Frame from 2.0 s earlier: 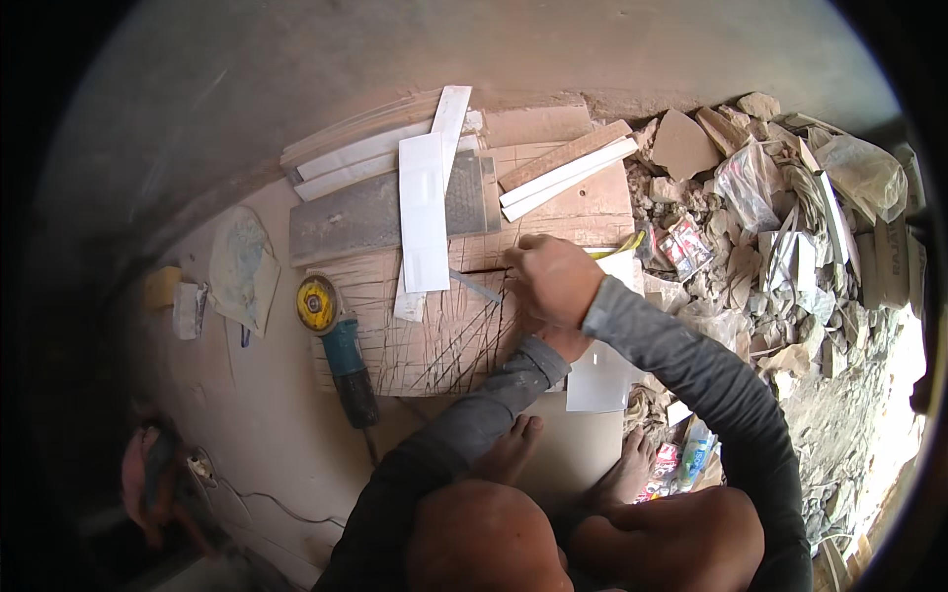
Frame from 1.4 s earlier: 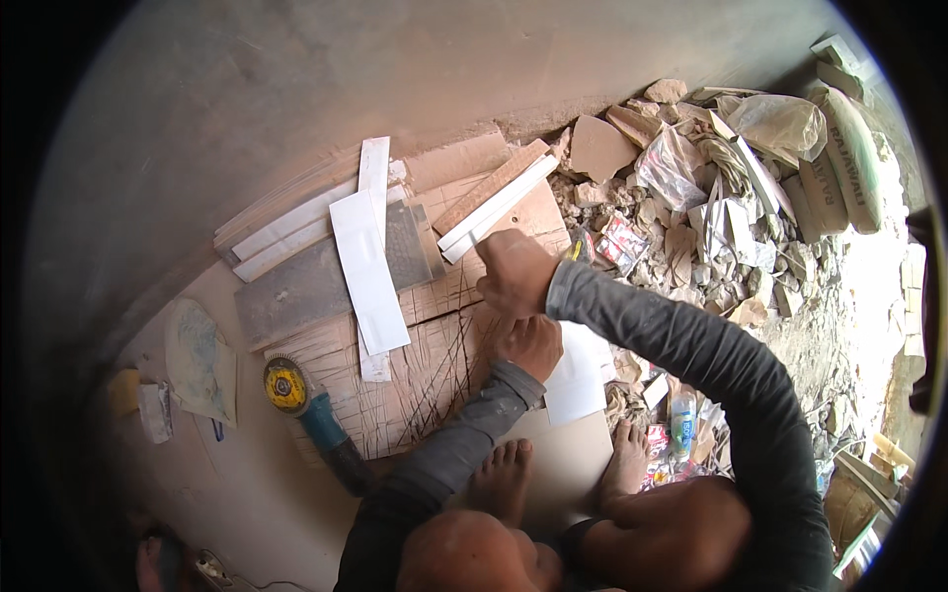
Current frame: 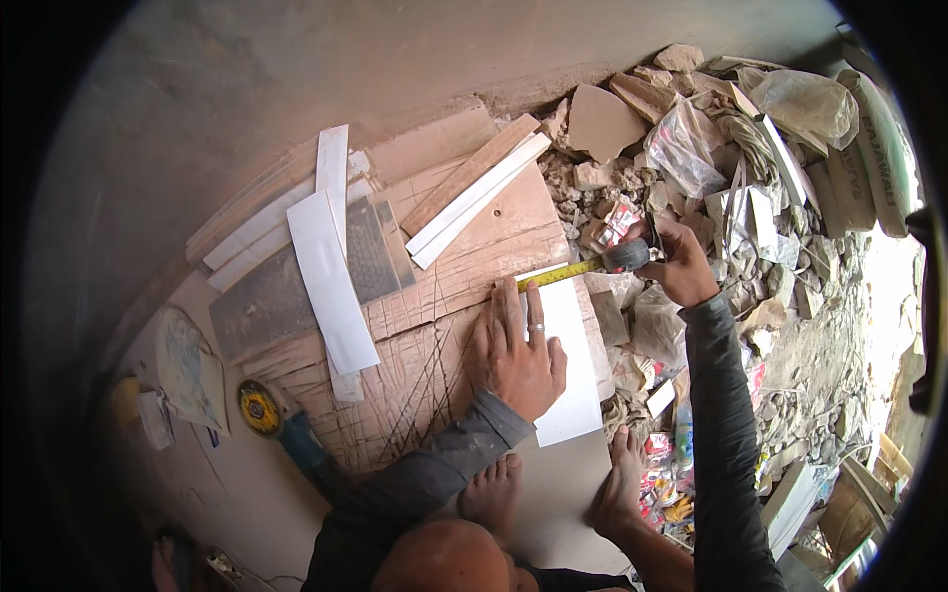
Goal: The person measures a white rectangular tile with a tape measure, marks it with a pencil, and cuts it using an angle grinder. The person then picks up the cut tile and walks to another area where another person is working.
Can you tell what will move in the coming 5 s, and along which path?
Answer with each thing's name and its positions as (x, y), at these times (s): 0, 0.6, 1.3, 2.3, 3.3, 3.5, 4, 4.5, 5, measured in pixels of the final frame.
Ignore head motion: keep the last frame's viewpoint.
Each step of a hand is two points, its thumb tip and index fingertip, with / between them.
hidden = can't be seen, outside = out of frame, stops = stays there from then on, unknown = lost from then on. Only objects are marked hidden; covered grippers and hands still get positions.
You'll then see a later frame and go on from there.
tape measure with yellow blade: (625, 256) (628, 269) (627, 264) (583, 250) (578, 245) stops
white rectangular tile: (561, 352) (554, 333) stops
pencil: (653, 237) (657, 250) (653, 253) (623, 303) (555, 305) stops
right hand: (637, 271)/(632, 245) (648, 281)/(639, 249) (646, 285)/(641, 238) (616, 307)/(628, 287) (562, 325)/(564, 321) stops

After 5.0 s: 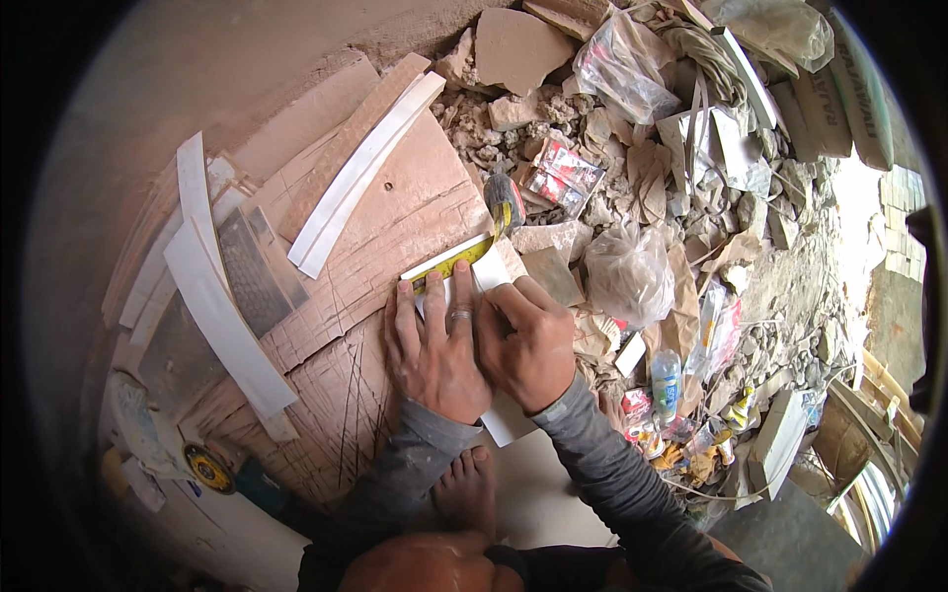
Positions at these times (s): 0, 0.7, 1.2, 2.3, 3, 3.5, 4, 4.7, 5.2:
tape measure with yellow blade: (504, 200) (504, 200) (503, 201) (560, 202) (642, 282) (667, 299) (602, 318) stops
white rectangular tile: (478, 337) (478, 337) (478, 337) (500, 358) (475, 302) (465, 265) (462, 259) (458, 248) (458, 248)
pencil: (478, 283) (478, 283) (479, 284) (579, 142) (703, 271) (718, 304) (645, 308) (642, 318) (637, 320)
left hand: (476, 330)/(460, 266) (476, 330)/(460, 265) (478, 327)/(459, 264) (488, 351)/(467, 296) (524, 389)/(515, 351) (499, 368)/(495, 343) (460, 377)/(452, 352) (519, 409)/(492, 347) (520, 417)/(491, 352)
right hand: (490, 308)/(492, 305) (491, 306)/(493, 305) (490, 305)/(493, 303) (547, 164)/(543, 165) (640, 308)/(644, 242) (657, 326)/(669, 266) (603, 340)/(597, 301) stops

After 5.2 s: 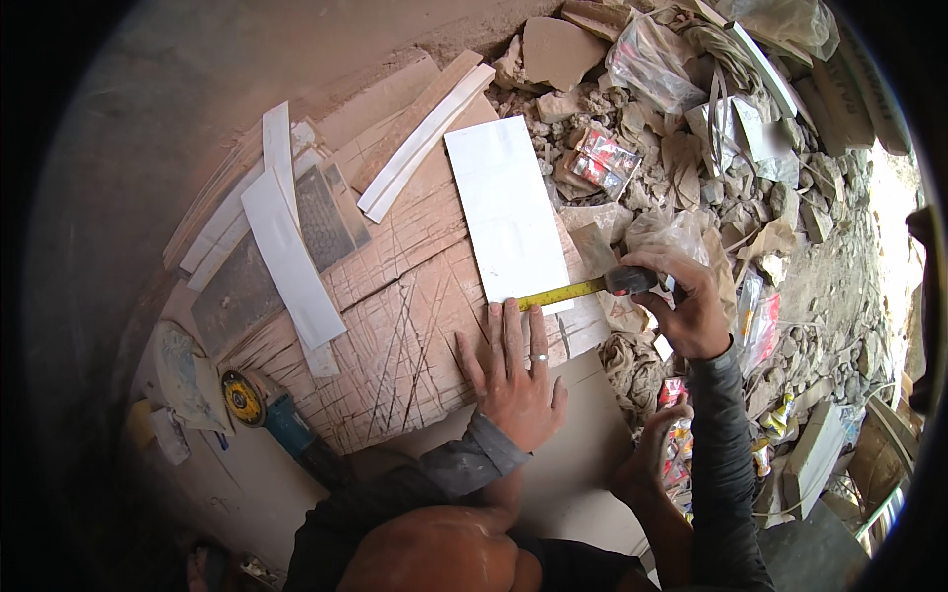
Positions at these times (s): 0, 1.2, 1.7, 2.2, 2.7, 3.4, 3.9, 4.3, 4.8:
tape measure with yellow blade: (630, 280) (611, 279) stops
pencil: (668, 283) (661, 282) (573, 316) (555, 324) stops
left hand: (556, 383)/(531, 308) (551, 374)/(538, 305) (551, 376)/(537, 308) (547, 365)/(534, 313) stops
right hand: (638, 299)/(630, 261) (635, 287)/(636, 260) (580, 337)/(581, 326) (557, 345)/(560, 333) stops

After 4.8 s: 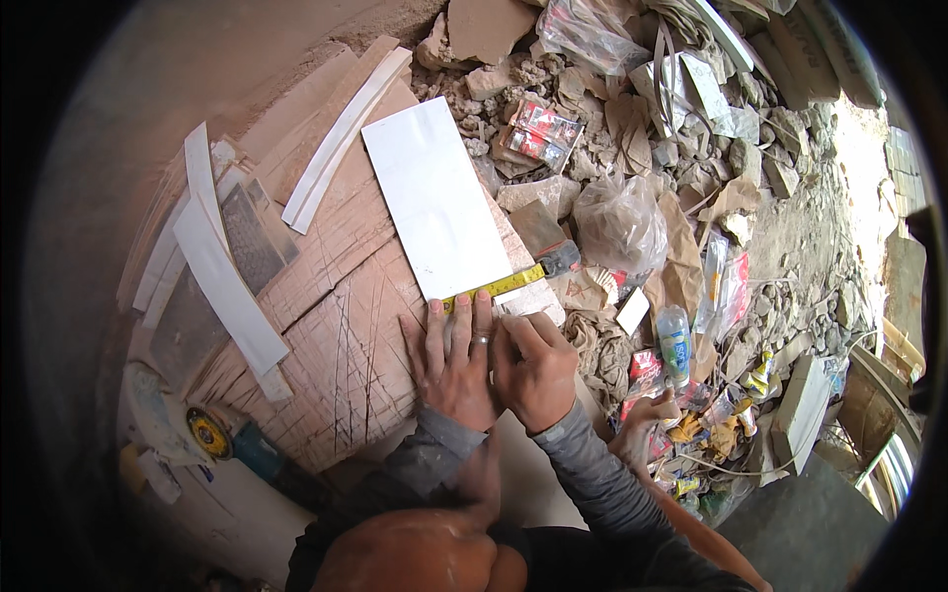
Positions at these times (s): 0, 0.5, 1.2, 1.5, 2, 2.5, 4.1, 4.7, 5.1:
tape measure with yellow blade: (558, 259) (558, 259) (559, 256) (564, 251) (569, 281) (398, 367) hidden (317, 439) (317, 439)
pencil: (502, 311) (499, 313) (546, 297) (574, 288) (632, 268) (446, 399) (242, 142) (332, 48) (556, 148)
long narrow stained white tile strip: (201, 188) (201, 188) (201, 188) (201, 188) (201, 188) (201, 188) (220, 181) (296, 201) (492, 293)
left hand: (501, 352)/(481, 296) (500, 354)/(478, 295) (490, 350)/(468, 293) (462, 322)/(459, 299) (394, 328)/(379, 302) (384, 367)/(401, 334) (329, 369)/(262, 372) (263, 298)/(228, 304) (361, 298)/(336, 286)
right hand: (505, 334)/(503, 323) (503, 334)/(502, 325) (574, 264)/(553, 222) (571, 261)/(562, 232) (576, 305)/(568, 259) (405, 372)/(413, 341) (228, 173)/(251, 158) (297, 80)/(317, 83) (496, 142)/(488, 158)

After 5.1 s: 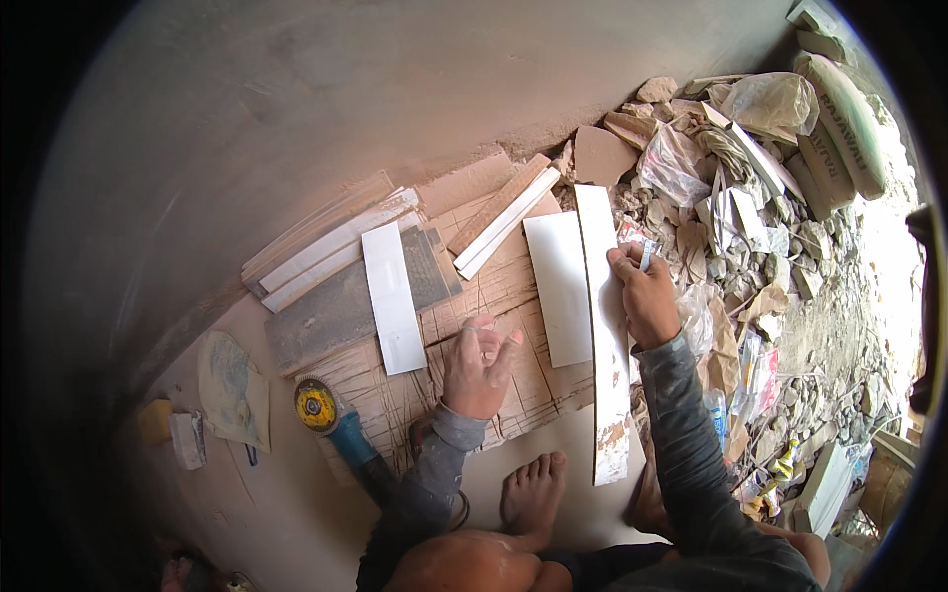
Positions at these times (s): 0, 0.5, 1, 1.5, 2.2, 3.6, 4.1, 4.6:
pencil: (646, 256) (585, 388) (596, 397) (602, 400) (593, 408) stops
long narrow stained white tile strip: (607, 332) (560, 289) (564, 296) (577, 285) stops
left hand: (504, 333)/(483, 322) (553, 328)/(548, 336) (544, 316)/(521, 309) (551, 264)/(533, 226) (550, 268)/(538, 227) (566, 324)/(549, 227) stops
right hand: (610, 247)/(604, 258) (557, 385)/(585, 352) (558, 416)/(592, 373) (564, 409)/(598, 370) (570, 412)/(599, 374) stops

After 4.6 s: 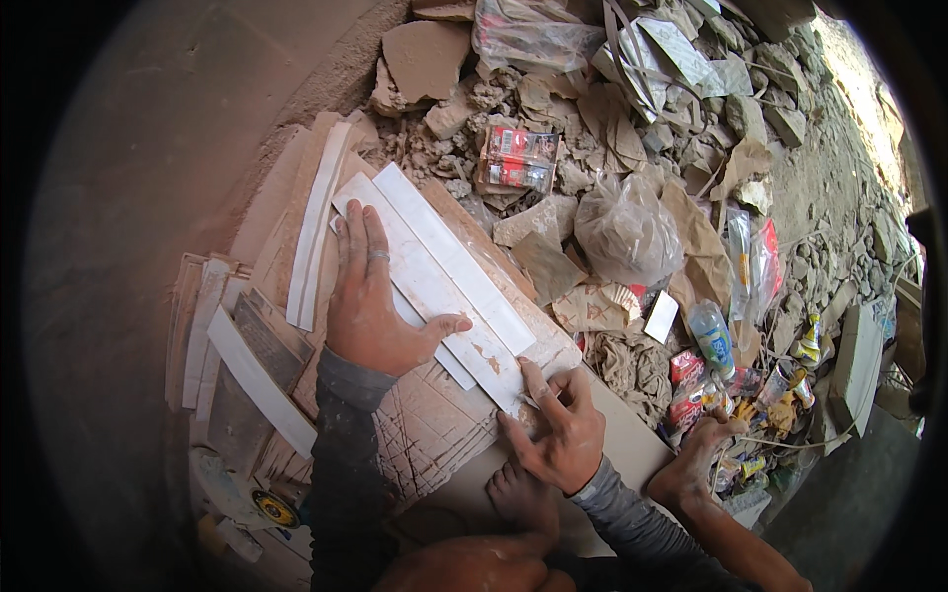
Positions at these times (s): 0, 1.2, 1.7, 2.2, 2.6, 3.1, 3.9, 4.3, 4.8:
pencil: (533, 403) (525, 366) (523, 365) (514, 352) (491, 326) (447, 273) (398, 212) (387, 199) (387, 197)
long narrow stained white tile strip: (430, 287) hidden (437, 296) (436, 296) (435, 297) (426, 287) (446, 334) stops
right hand: (514, 420)/(528, 362) (540, 386)/(543, 376) (538, 395)/(533, 373) (533, 389)/(527, 369) (516, 365)/(512, 347) (470, 310)/(472, 301) (411, 229)/(422, 232) (395, 221)/(407, 219) (388, 208)/(401, 213)

